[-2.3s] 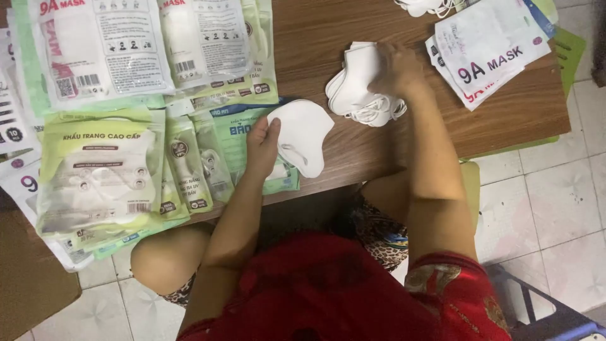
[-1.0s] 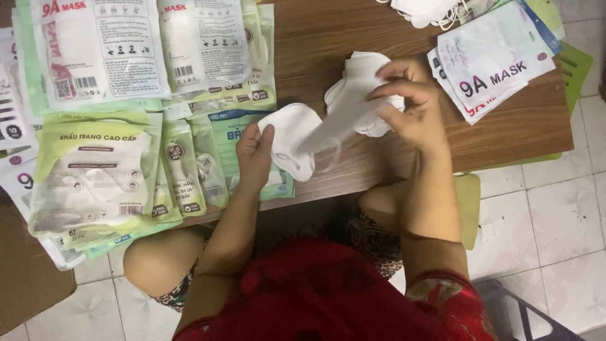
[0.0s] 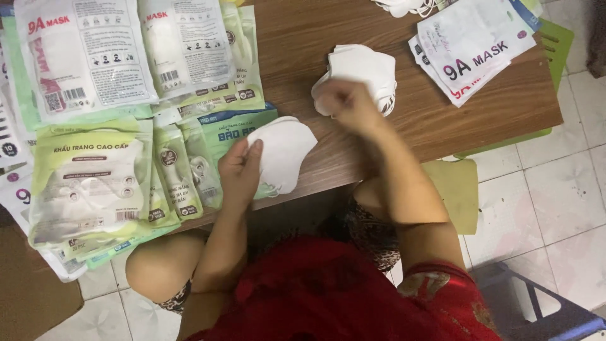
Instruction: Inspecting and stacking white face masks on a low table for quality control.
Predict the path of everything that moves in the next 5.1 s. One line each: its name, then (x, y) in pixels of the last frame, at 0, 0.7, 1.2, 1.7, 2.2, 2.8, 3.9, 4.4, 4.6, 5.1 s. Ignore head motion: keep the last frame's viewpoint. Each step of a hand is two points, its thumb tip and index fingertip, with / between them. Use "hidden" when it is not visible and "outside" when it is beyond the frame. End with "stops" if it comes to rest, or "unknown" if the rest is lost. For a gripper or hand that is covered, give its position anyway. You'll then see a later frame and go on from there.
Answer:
stack of white face masks: (282, 153) (280, 145) (276, 141) (289, 145) (301, 161) (285, 142) (287, 143) (279, 135) (281, 134) (298, 146)
white folded face mask: hidden (346, 86) (324, 108) (299, 153) (303, 163) hidden hidden hidden hidden hidden
white folded face mask: hidden hidden hidden hidden hidden (348, 84) (347, 84) (327, 85) (347, 82) (310, 145)
left hand: (255, 144)/(258, 136) (254, 137)/(257, 129) (253, 134)/(256, 125) (270, 136)/(273, 129) (284, 141)/(291, 136) (260, 134)/(260, 122) (265, 137)/(266, 125) (261, 129)/(261, 117) (262, 128)/(262, 116) (278, 129)/(283, 123)
right hand: (321, 99)/(317, 96) (376, 83)/(376, 65) (352, 109)/(335, 102) (308, 138)/(308, 130) (302, 143)/(303, 135) (373, 90)/(382, 67) (367, 85)/(380, 64) (345, 110)/(336, 84) (341, 92)/(339, 90) (309, 129)/(310, 120)

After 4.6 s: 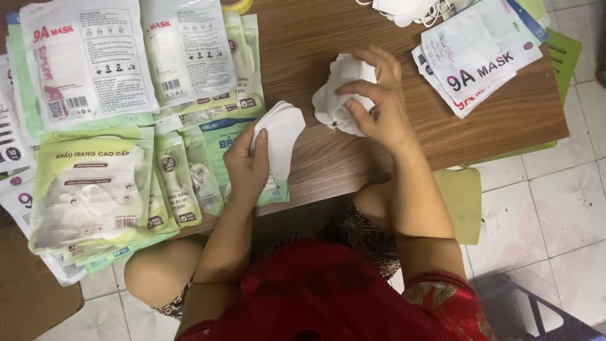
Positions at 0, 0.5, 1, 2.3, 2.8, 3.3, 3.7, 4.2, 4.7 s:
stack of white face masks: (280, 138) (297, 150) (304, 158) (292, 148) (289, 146) (283, 139) (276, 129) (289, 134) (290, 147)
white folded face mask: (347, 87) (310, 149) (308, 161) hidden hidden hidden hidden hidden hidden
white folded face mask: hidden hidden hidden (349, 89) (349, 89) (349, 90) (318, 113) (300, 140) (295, 148)
left hand: (261, 132)/(262, 120) (278, 133)/(283, 126) (284, 138)/(288, 131) (274, 139)/(278, 124) (272, 138)/(278, 124) (274, 139)/(274, 123) (283, 137)/(273, 116) (294, 144)/(289, 124) (288, 138)/(291, 130)
right hand: (341, 97)/(338, 95) (309, 134)/(310, 124) (297, 138)/(300, 129) (365, 91)/(380, 74) (366, 91)/(383, 76) (377, 90)/(381, 69) (335, 128)/(327, 104) (311, 128)/(312, 121) (303, 129)/(301, 120)

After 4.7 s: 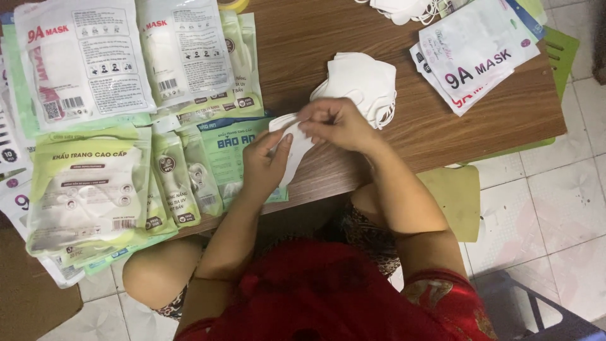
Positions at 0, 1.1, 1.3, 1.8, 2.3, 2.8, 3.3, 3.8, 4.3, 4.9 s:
stack of white face masks: (291, 146) (285, 150) (283, 149) (274, 141) (268, 137) (297, 150) (300, 154) (279, 144) stops
white folded face mask: hidden (348, 88) (346, 88) (330, 81) (322, 124) (310, 150) (305, 157) hidden hidden hidden
left hand: (289, 137)/(292, 130) (267, 137)/(272, 134) (265, 137)/(271, 132) (259, 134)/(264, 126) (257, 131)/(261, 122) (272, 132)/(280, 127) (279, 137)/(283, 132) (255, 132)/(259, 126) stops
right hand: (304, 129)/(302, 119) (365, 92)/(382, 70) (369, 86)/(375, 67) (358, 84)/(352, 64) (342, 98)/(340, 93) (306, 125)/(305, 123) (298, 130)/(300, 127) (371, 96)/(382, 84) (377, 95)/(387, 75) (377, 89)/(389, 69)

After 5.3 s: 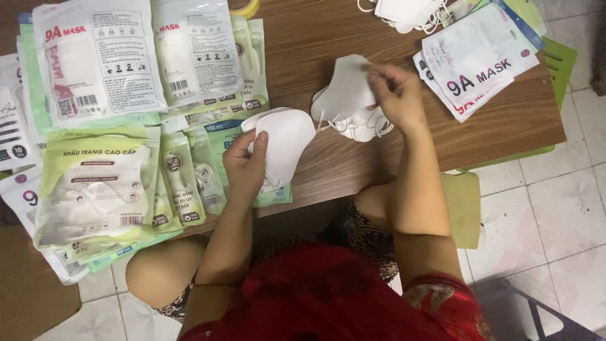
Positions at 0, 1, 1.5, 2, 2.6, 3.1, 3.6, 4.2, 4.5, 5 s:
stack of white face masks: (281, 145) (298, 150) (306, 157) (285, 151) (283, 151) (283, 151) (283, 139) (301, 156) (288, 148) (279, 154)
loose pile of white face masks: (357, 107) (357, 107) (357, 107) (357, 107) (357, 107) (357, 107) (357, 107) (357, 107) (362, 92) (369, 56)
white folded face mask: (345, 91) (314, 153) (310, 160) hidden hidden hidden hidden hidden hidden hidden
white folded face mask: hidden hidden hidden (349, 90) (349, 90) (353, 89) (325, 124) (307, 156) hidden hidden
left hand: (265, 138)/(264, 130) (275, 133)/(279, 127) (288, 137)/(289, 131) (257, 134)/(259, 131) (257, 135)/(259, 132) (260, 138)/(258, 131) (267, 130)/(268, 123) (302, 145)/(297, 134) (264, 136)/(262, 130) (253, 140)/(237, 120)
right hand: (369, 78)/(364, 68) (311, 125)/(311, 121) (305, 130)/(306, 124) (371, 102)/(382, 89) (380, 103)/(388, 93) (381, 92)/(397, 62) (338, 135)/(331, 121) (305, 131)/(307, 128) (353, 128)/(359, 122) (367, 97)/(370, 80)

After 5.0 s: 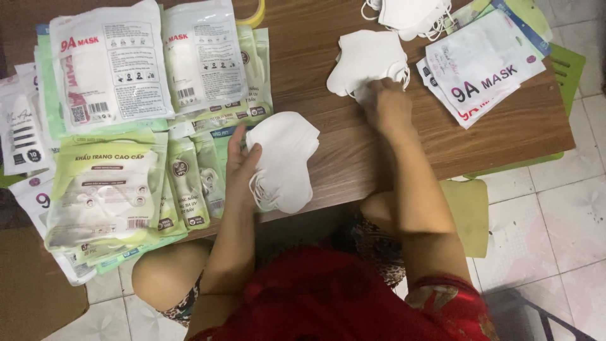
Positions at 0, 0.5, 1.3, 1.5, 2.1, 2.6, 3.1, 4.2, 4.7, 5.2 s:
stack of white face masks: (282, 159) (298, 166) (322, 146) (327, 139) (321, 146) (327, 146) (328, 139) (373, 110) (403, 119) (355, 89)
left hand: (256, 145)/(242, 127) (273, 145)/(277, 134) (287, 124)/(304, 129) (289, 147)/(273, 120) (321, 155)/(301, 123) (315, 152)/(305, 138) (311, 146)/(308, 148) unknown
right hand: (367, 104)/(370, 88) (299, 158)/(297, 141) (321, 134)/(318, 123) (332, 133)/(329, 129) (326, 145)/(327, 143) (327, 136)/(331, 140) (330, 127)/(332, 130) (343, 140)/(344, 137) (346, 117)/(348, 110) (345, 120)/(346, 111)

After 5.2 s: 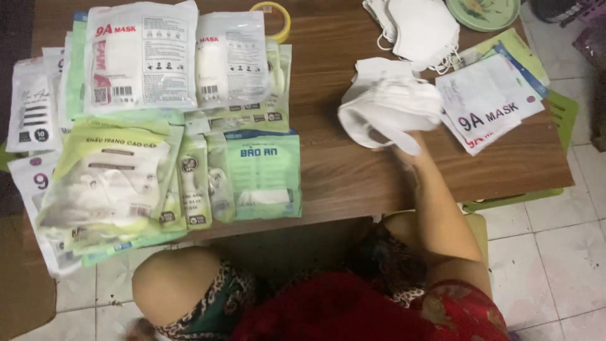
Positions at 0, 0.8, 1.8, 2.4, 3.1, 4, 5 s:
stack of white face masks: (390, 112) (327, 157) (366, 182) (364, 150) (323, 179) (330, 184) (332, 186)
left hand: (69, 318)/(66, 319) (341, 176)/(308, 123) (362, 173)/(351, 153) (337, 169)/(313, 151) (303, 154)/(325, 152) stops
right hand: (376, 142)/(377, 133) (357, 175)/(359, 163) (366, 172)/(368, 158) (376, 151)/(384, 132) (363, 187)/(362, 155) (362, 185)/(357, 173) (360, 185)/(353, 177)

